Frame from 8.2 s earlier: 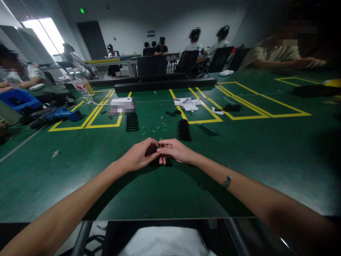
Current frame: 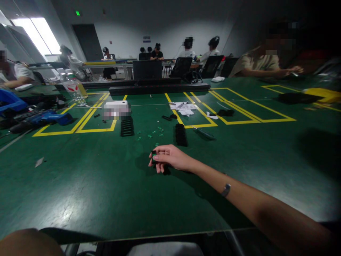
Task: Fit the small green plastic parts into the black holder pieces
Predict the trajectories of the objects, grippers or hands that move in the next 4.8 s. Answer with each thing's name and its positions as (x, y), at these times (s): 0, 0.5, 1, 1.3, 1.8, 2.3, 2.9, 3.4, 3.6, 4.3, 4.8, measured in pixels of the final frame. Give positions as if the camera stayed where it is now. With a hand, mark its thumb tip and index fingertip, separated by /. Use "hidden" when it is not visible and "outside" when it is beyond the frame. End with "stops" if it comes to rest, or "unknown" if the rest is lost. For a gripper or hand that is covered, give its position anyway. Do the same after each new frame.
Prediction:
right hand: (153, 158)/(151, 159) (153, 158)/(151, 159) (154, 158)/(151, 159) (154, 159)/(154, 159) (154, 157)/(154, 158) (154, 156)/(155, 156) (154, 157)/(151, 157) (153, 156)/(151, 158) (153, 156)/(152, 158) (155, 150)/(153, 154) (156, 148)/(156, 149)

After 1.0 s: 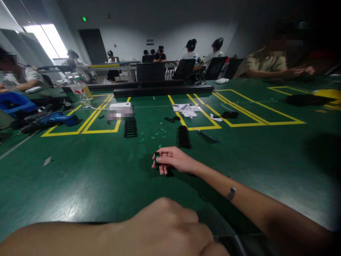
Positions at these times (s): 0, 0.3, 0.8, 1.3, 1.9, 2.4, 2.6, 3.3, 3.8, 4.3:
left hand: outside/(202, 248) (176, 177)/(171, 166) (160, 164)/(162, 154) (159, 162)/(162, 154) (159, 164)/(163, 155) (159, 163)/(163, 155) (159, 163)/(163, 155) (159, 160)/(160, 148) (159, 160)/(161, 148) (157, 158)/(162, 149)
right hand: (157, 160)/(154, 161) (157, 161)/(157, 161) (157, 158)/(157, 160) (158, 157)/(158, 158) (157, 159)/(154, 159) (157, 158)/(154, 159) (156, 158)/(155, 159) (158, 152)/(156, 155) (159, 150)/(159, 151) (159, 151)/(156, 154)

